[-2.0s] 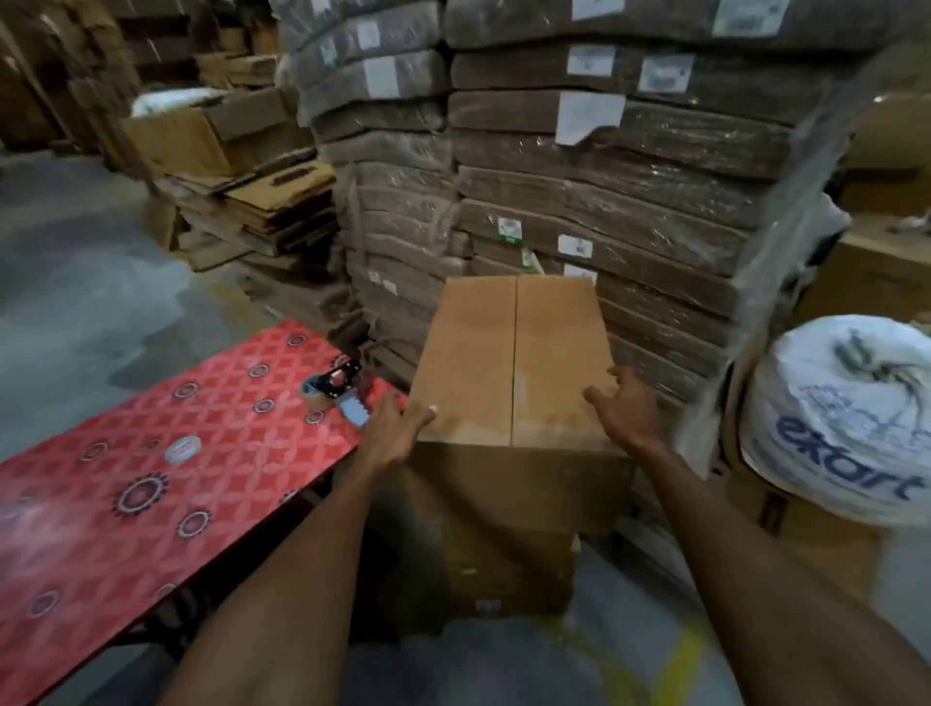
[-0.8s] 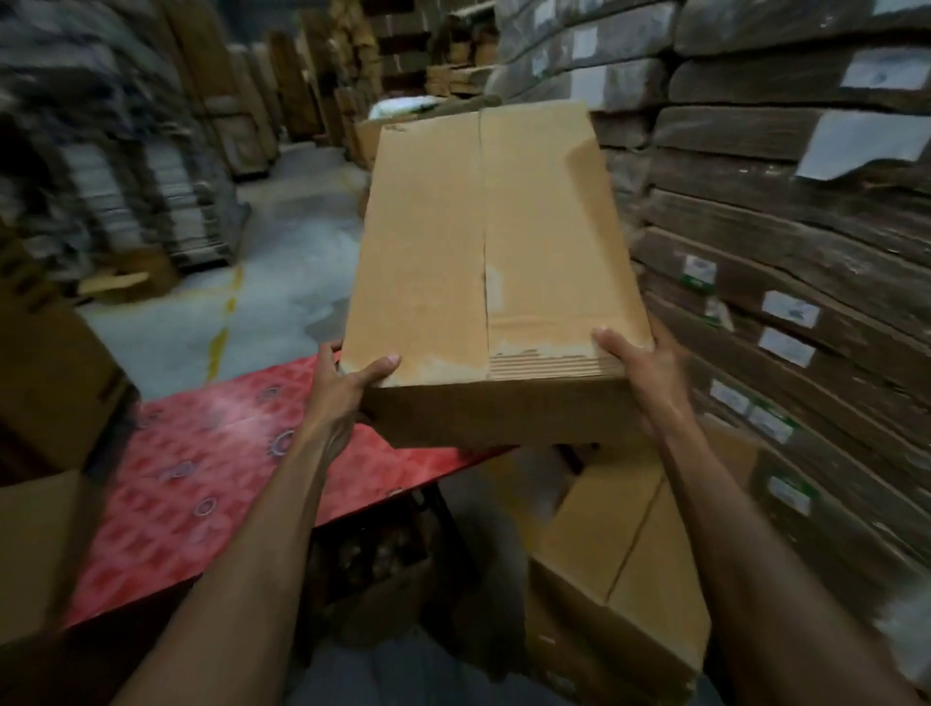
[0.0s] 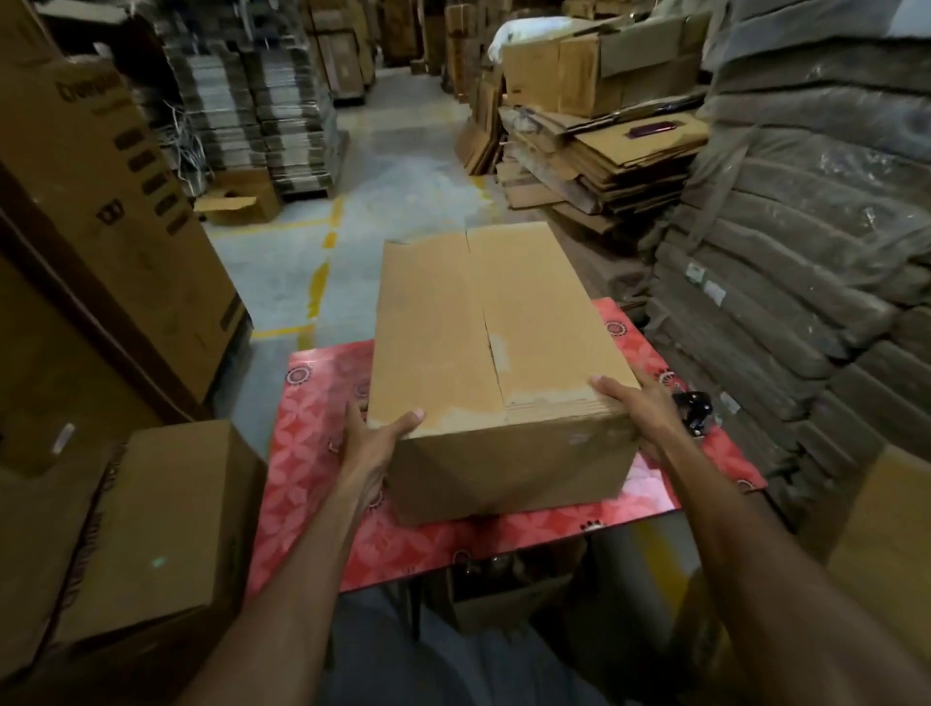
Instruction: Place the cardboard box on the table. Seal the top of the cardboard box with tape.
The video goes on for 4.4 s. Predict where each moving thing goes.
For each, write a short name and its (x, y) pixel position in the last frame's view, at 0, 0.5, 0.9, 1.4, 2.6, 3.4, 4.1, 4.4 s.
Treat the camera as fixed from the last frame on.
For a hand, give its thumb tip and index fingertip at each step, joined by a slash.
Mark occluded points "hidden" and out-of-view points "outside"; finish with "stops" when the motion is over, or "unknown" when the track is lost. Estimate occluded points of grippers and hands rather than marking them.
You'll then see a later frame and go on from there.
brown cardboard box: (498, 364) (496, 372) (489, 368) (506, 378) (542, 356) stops
handheld tape dispenser with clear tape roll: (689, 410) (676, 409) (669, 417) (680, 342) (507, 249) (495, 241) (516, 266) (508, 269)
left hand: (425, 417)/(382, 402) (450, 375)/(405, 342) (446, 359)/(400, 326) (470, 367)/(412, 340) (462, 269)/(468, 272) (460, 258)/(467, 262) (467, 239)/(459, 248) (466, 247)/(458, 257)
right hand: (589, 384)/(601, 369) (662, 429)/(662, 451) (669, 446)/(684, 462) (679, 371)/(677, 376) (499, 287)/(507, 286) (487, 273)/(493, 273) (501, 292)/(513, 303) (503, 300)/(503, 302)

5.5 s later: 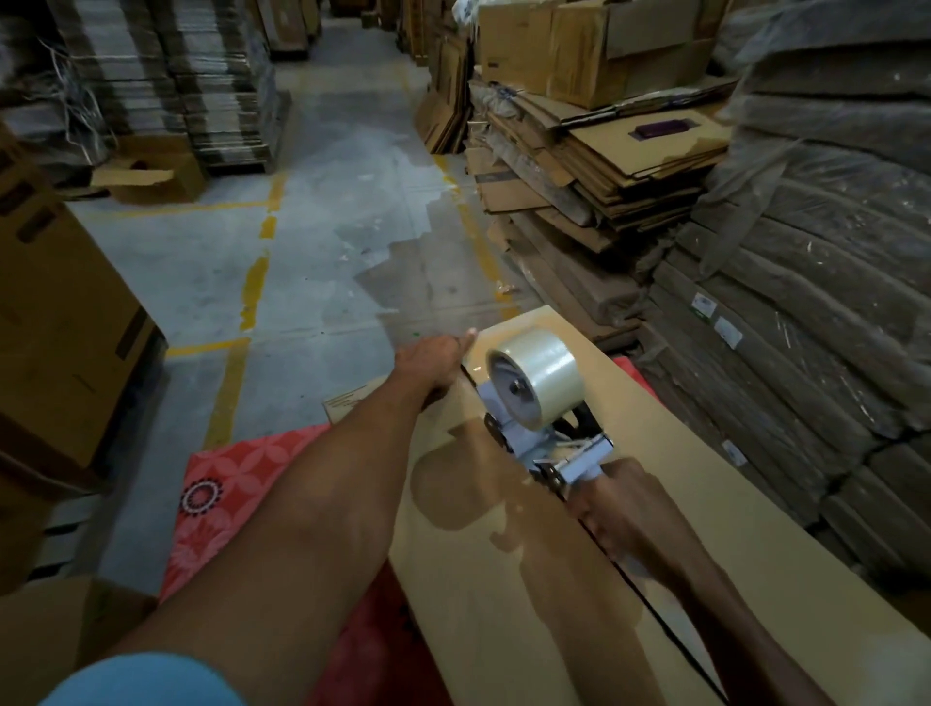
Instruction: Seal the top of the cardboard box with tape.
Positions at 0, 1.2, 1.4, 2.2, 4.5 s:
brown cardboard box: (582, 531) (582, 531) (582, 531) (551, 527) (512, 482)
handheld tape dispenser with clear tape roll: (541, 415) (582, 475) (568, 461) (629, 526) (766, 699)
left hand: (459, 357)/(460, 332) (515, 416)/(470, 355) (510, 439)/(467, 352) (543, 444)/(498, 385) (619, 505)/(565, 446)
right hand: (571, 493)/(574, 513) (611, 567)/(616, 587) (599, 559)/(590, 561) (674, 664)/(666, 663) outside

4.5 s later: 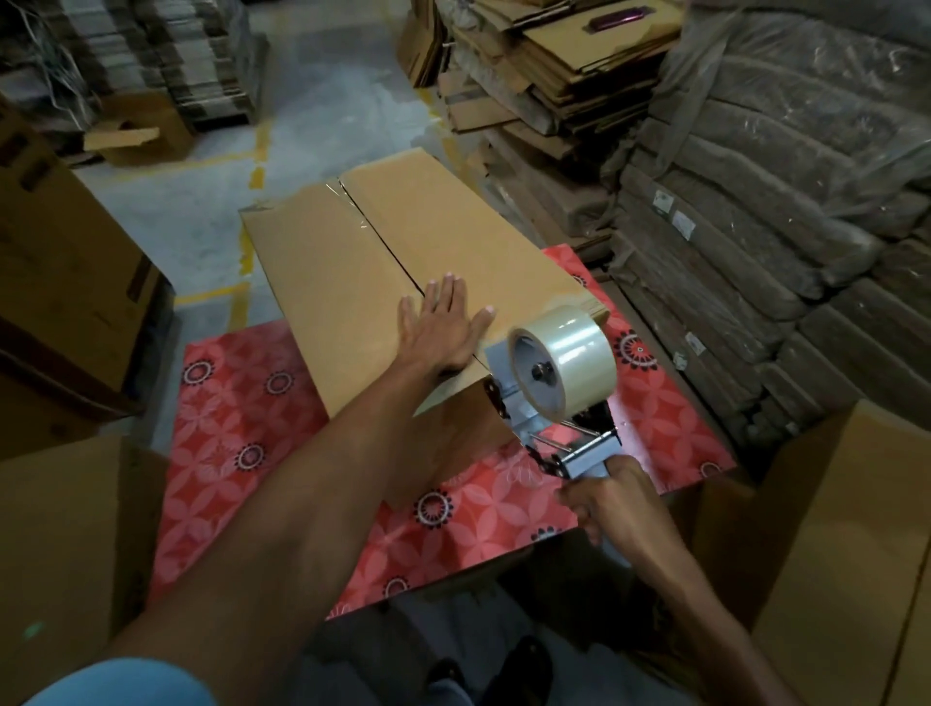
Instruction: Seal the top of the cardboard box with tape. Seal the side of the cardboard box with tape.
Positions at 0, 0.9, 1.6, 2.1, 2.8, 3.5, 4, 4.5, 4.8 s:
brown cardboard box: (415, 306) (412, 314) (421, 314) (421, 314) (421, 314) (421, 314) (421, 314) (421, 314) (435, 374)
handheld tape dispenser with clear tape roll: (559, 399) (589, 427) (653, 410) (654, 425) stops
left hand: (489, 308)/(457, 276) (506, 373)/(502, 320) (499, 386)/(496, 323) (420, 280)/(415, 253) (355, 202)/(343, 185) (357, 220)/(349, 194) (393, 288)/(399, 259) (452, 346)/(444, 307) (452, 343)/(433, 299)
right hand: (561, 497)/(578, 496) (559, 508)/(567, 505) (647, 474)/(648, 472) (459, 294)/(448, 288) (362, 255)/(379, 243) (378, 302)/(389, 273) (406, 345)/(419, 316) (445, 402)/(457, 359) (499, 478)/(518, 426)

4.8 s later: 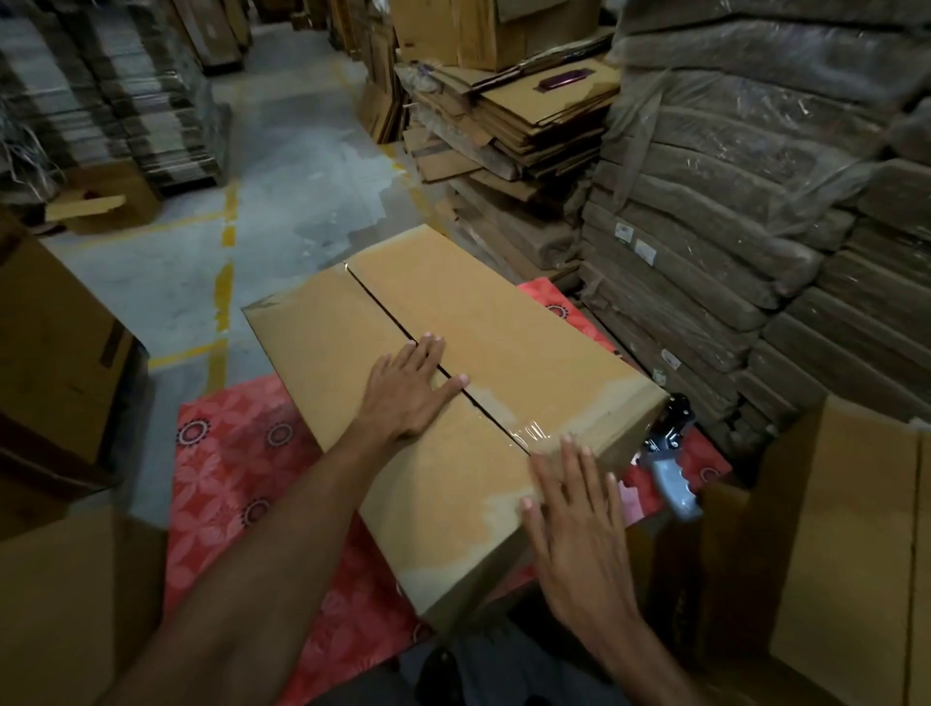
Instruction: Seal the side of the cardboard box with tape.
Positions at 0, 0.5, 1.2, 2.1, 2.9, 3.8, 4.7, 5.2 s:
brown cardboard box: (448, 408) (346, 451) (394, 411) stops
handheld tape dispenser with clear tape roll: (666, 440) (666, 440) (650, 423) (576, 231) (538, 248) (537, 263) hidden hidden
left hand: (463, 376)/(438, 337) (405, 425)/(353, 401) (545, 403)/(529, 351) (512, 239)/(530, 275) (495, 280)/(495, 272) (493, 257)/(489, 266) unknown
right hand: (530, 498)/(538, 448) (523, 453)/(511, 395) (651, 467)/(684, 470) (567, 313)/(571, 309) (532, 323)/(541, 317) (538, 330)/(543, 330) unknown

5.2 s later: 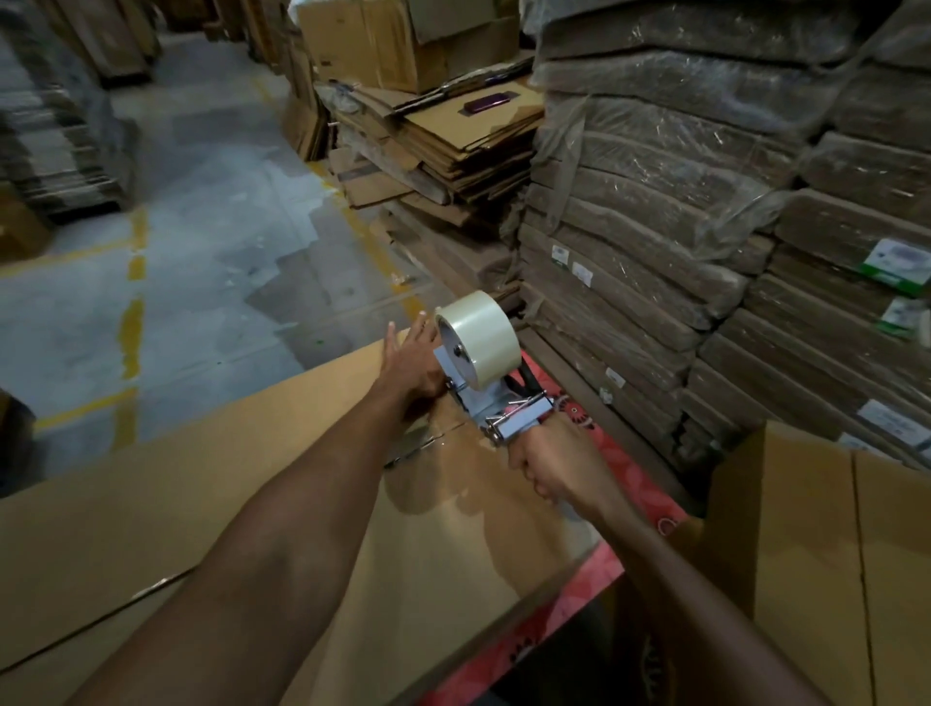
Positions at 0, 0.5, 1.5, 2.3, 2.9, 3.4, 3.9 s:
handheld tape dispenser with clear tape roll: hidden (539, 424) (678, 468) (598, 384) (594, 381) (589, 370) (570, 371)

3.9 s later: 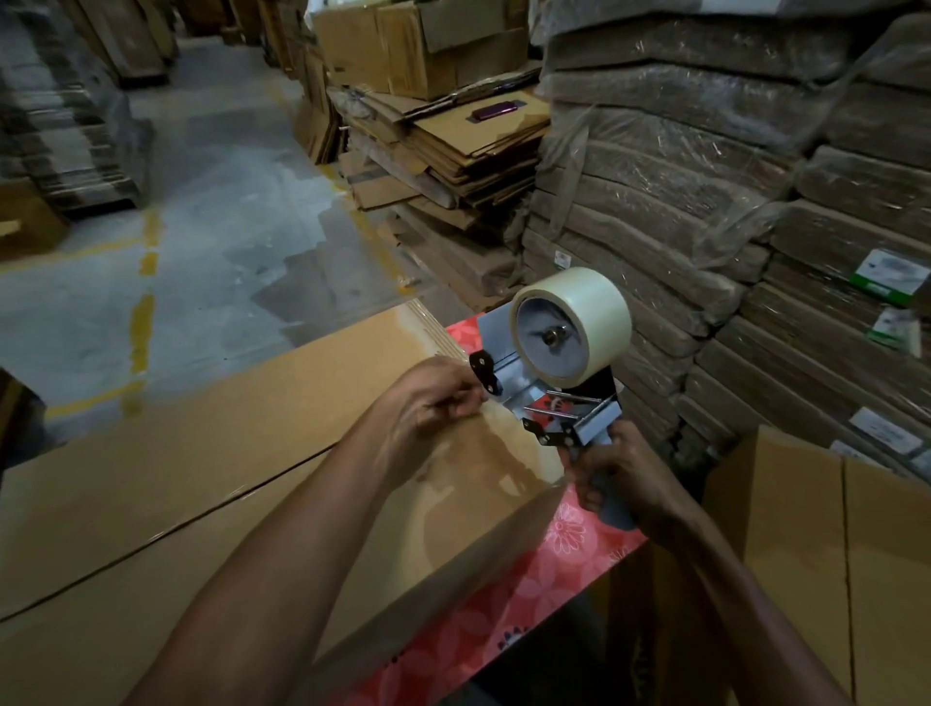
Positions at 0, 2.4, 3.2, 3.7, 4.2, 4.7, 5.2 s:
handheld tape dispenser with clear tape roll: (559, 364) hidden hidden (643, 561) (589, 481) (600, 474) (600, 474)

